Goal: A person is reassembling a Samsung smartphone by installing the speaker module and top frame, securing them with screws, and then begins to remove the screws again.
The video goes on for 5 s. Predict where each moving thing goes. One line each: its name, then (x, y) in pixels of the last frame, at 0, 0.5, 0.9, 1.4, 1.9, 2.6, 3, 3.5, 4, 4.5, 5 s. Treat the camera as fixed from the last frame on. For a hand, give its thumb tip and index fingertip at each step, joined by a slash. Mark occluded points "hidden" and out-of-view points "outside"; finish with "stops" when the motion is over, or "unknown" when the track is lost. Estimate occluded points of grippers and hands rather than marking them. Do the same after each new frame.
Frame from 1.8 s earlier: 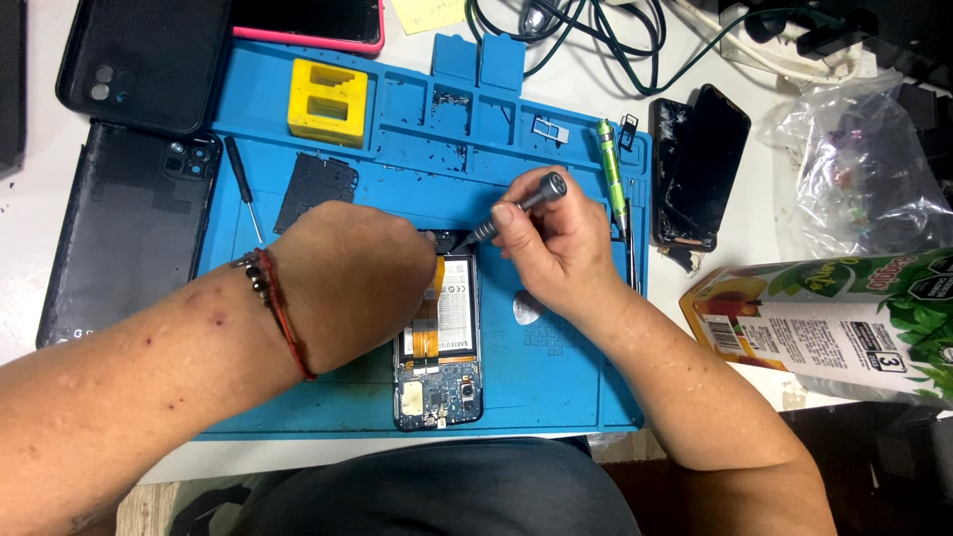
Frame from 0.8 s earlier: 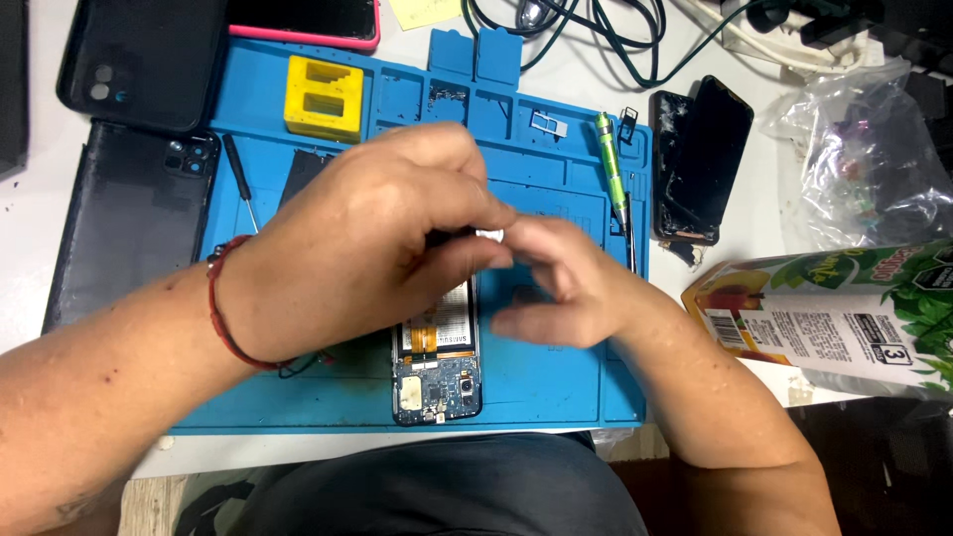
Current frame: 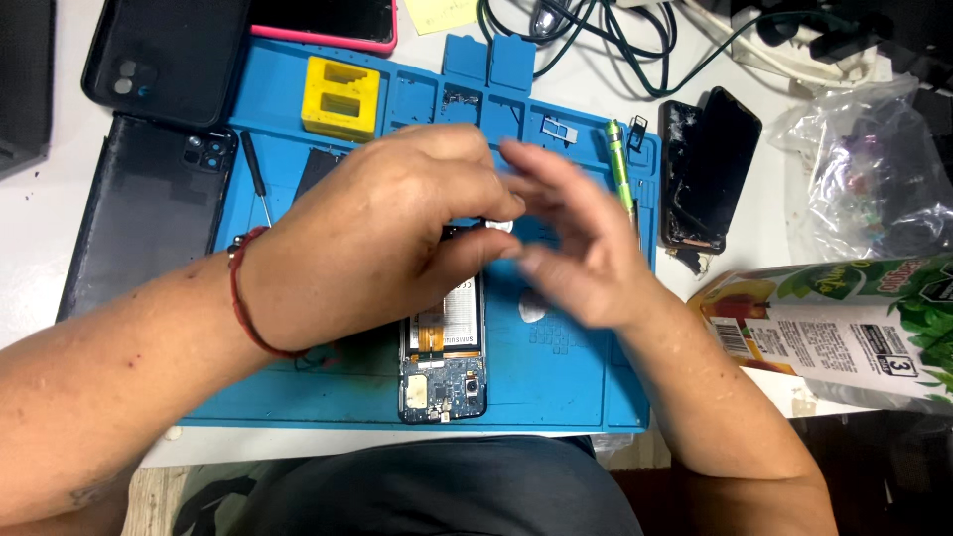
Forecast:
silver precision screwdriver: (497, 226) (494, 216) (504, 237) (509, 229) (454, 238) (434, 254) (480, 231) (512, 225) stops
left hand: (519, 246)/(515, 236) (512, 238)/(511, 217) (513, 253)/(518, 238) (513, 260)/(531, 219) (453, 364)/(470, 317) (446, 411)/(487, 350) (437, 421)/(486, 357) (438, 416)/(482, 355) stops
right hand: (523, 250)/(511, 169) (518, 240)/(510, 180) (466, 258)/(503, 228) (471, 252)/(512, 237) (450, 252)/(444, 217) (423, 274)/(416, 234) (475, 240)/(471, 214) (510, 216)/(508, 211) (508, 216)/(506, 212) (509, 218)/(510, 214) (508, 225)/(508, 217)

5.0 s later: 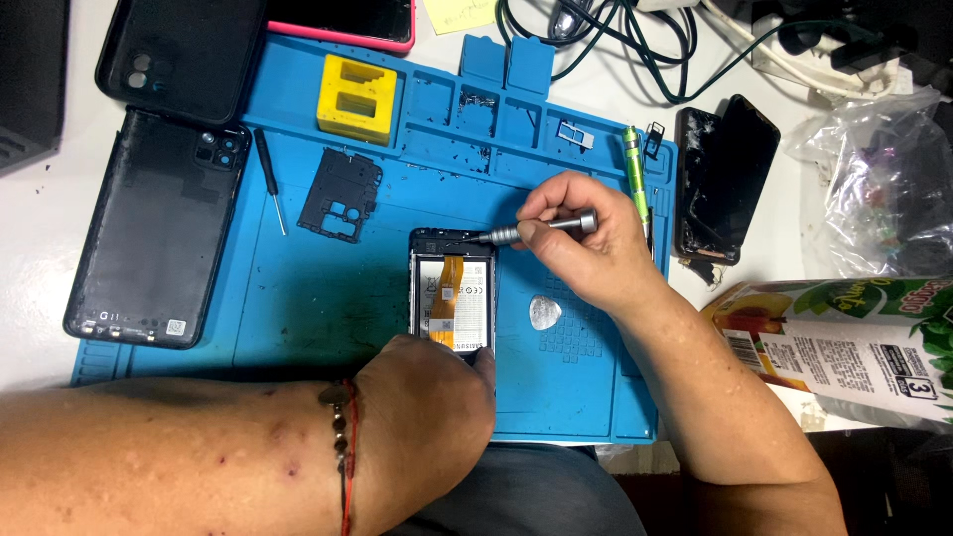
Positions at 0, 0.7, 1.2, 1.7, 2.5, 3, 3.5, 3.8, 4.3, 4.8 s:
silver precision screwdriver: (532, 231) (531, 243) (550, 243) (562, 225) (579, 217) (529, 235) (515, 237) (518, 233) (525, 209) hidden
left hand: (444, 414)/(487, 351) (452, 400)/(475, 366) (452, 253)/(440, 251) (478, 233)/(454, 243) (486, 235)/(470, 236) (421, 188)/(410, 199) (437, 198)/(425, 205) (509, 244)/(552, 224) (508, 218)/(480, 256) (505, 213)/(480, 235)
right hand: (523, 228)/(523, 219) (524, 244)/(524, 231) (543, 243)/(545, 231) (547, 243)/(544, 209) (567, 226)/(566, 200) (506, 243)/(510, 225) (491, 247)/(495, 226) (482, 245)/(491, 232) (469, 263)/(476, 201) (535, 260)/(487, 190)

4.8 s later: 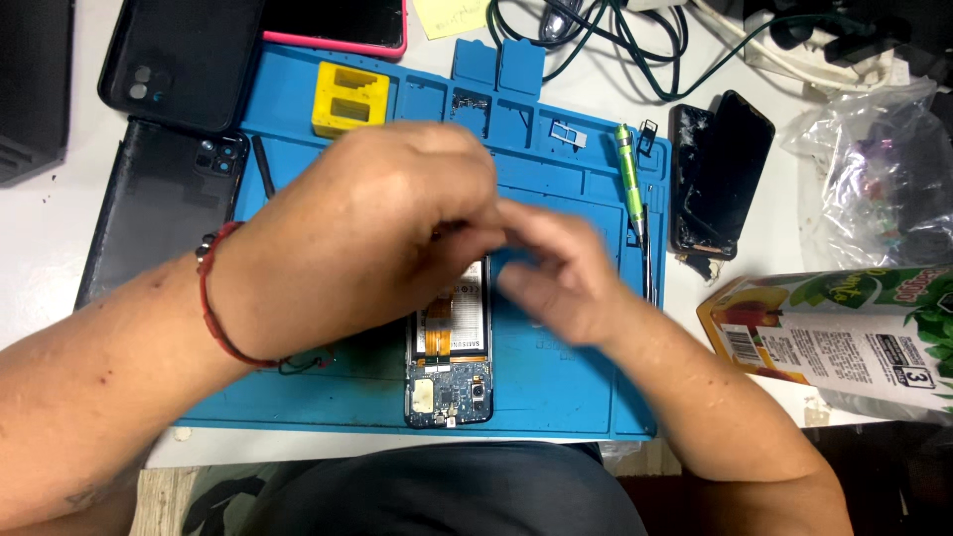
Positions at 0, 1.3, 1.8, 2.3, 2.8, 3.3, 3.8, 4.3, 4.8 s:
silver precision screwdriver: hidden (552, 198) (506, 198) (454, 214) (477, 214) (523, 216) (527, 219) (534, 230) (528, 236)
left hand: (488, 214)/(464, 237) (495, 215)/(520, 191) (439, 389)/(473, 349) (448, 420)/(474, 381) (431, 356)/(443, 335) (439, 210)/(434, 189) (419, 199)/(420, 220) (429, 217)/(420, 232) (446, 235)/(425, 246)
right hand: (521, 260)/(475, 193) (529, 213)/(535, 189) (493, 209)/(496, 181) (453, 233)/(443, 198) (479, 226)/(472, 194) (528, 227)/(525, 202) (532, 227)/(532, 204) (528, 231)/(528, 216) (513, 249)/(508, 217)

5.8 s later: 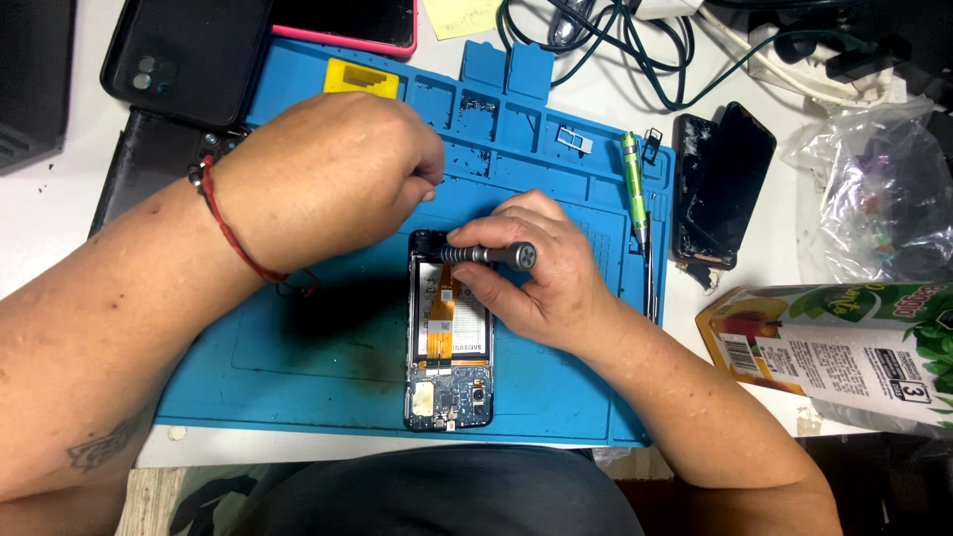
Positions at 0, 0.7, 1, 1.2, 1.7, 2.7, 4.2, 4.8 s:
silver precision screwdriver: (479, 255) (493, 241) (511, 201) (500, 209) (500, 213) (495, 228) (462, 237) (445, 234)
left hand: (412, 186)/(410, 196) (402, 187)/(412, 202) (404, 269)/(416, 202) (409, 264)/(420, 229) (404, 246)/(422, 244) (401, 255)/(418, 247) (377, 239)/(403, 220) (442, 238)/(473, 218)
right hand: (457, 269)/(457, 240) (476, 255)/(471, 226) (516, 206)/(499, 187) (505, 212)/(493, 193) (507, 216)/(491, 197) (489, 234)/(478, 214) (428, 252)/(438, 226) (418, 243)/(434, 217)

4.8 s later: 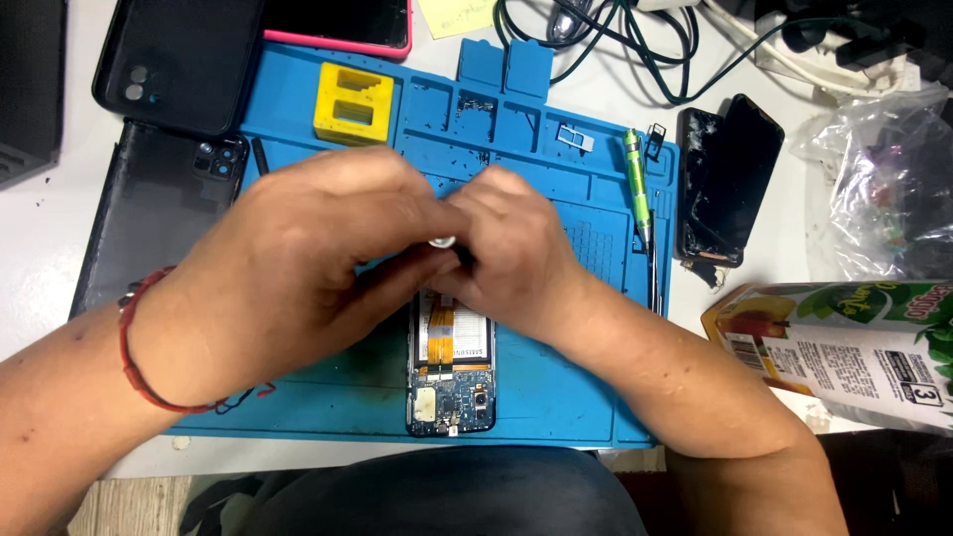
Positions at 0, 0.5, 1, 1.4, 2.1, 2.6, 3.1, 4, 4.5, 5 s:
silver precision screwdriver: (442, 244) (428, 243) hidden hidden hidden hidden (444, 248) (506, 168) (446, 181) (460, 177)
left hand: (439, 252)/(470, 230) (423, 248)/(449, 226) (424, 266)/(459, 240) (419, 261)/(465, 237) (426, 259)/(456, 232) (421, 248)/(449, 225) (424, 252)/(465, 216) (399, 300)/(398, 299) (364, 339)/(411, 265) (359, 338)/(411, 264)
right hand: (416, 251)/(431, 226) (461, 273)/(431, 163) (477, 253)/(442, 164) (464, 275)/(424, 167) (456, 278)/(423, 165) (461, 257)/(430, 174) (425, 263)/(458, 248) (477, 184)/(482, 174) (424, 200)/(428, 168) (440, 193)/(441, 165)

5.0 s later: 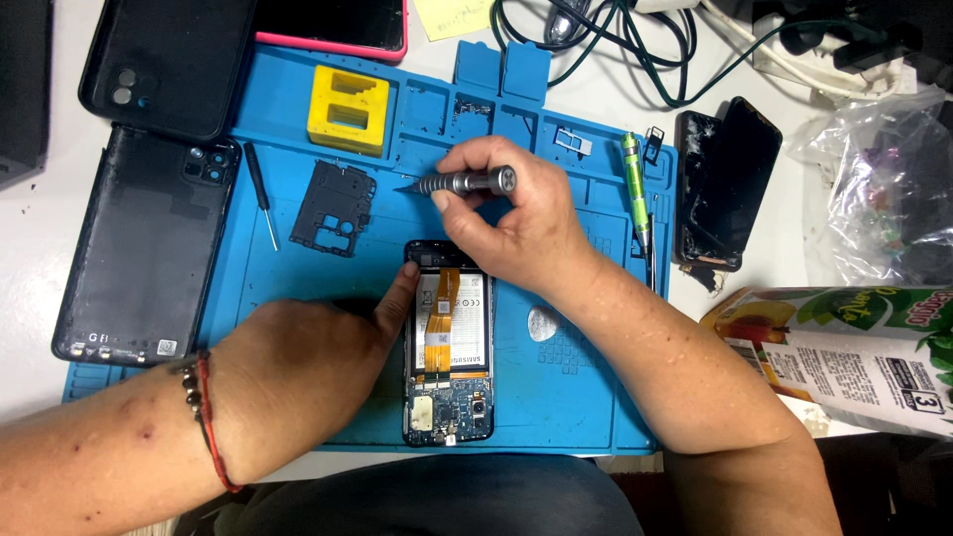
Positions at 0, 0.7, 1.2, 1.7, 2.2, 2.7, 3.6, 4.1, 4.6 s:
silver precision screwdriver: (462, 182) (500, 183) (533, 244) (522, 248) (521, 249) (518, 253) (515, 225) (494, 214) (492, 222)
left hand: (359, 343)/(412, 269) (377, 350)/(419, 269) (386, 362)/(424, 266) (388, 363)/(422, 267) (389, 362)/(421, 268) (391, 336)/(416, 272) (500, 236)/(508, 243) (491, 227)/(499, 227) (498, 234)/(495, 230)
right hand: (441, 198)/(443, 170) (496, 193)/(498, 174) (527, 256)/(540, 234) (511, 263)/(524, 236) (510, 264)/(524, 239) (502, 259)/(517, 253) (456, 245)/(470, 217) (516, 285)/(485, 179) (505, 272)/(507, 151)

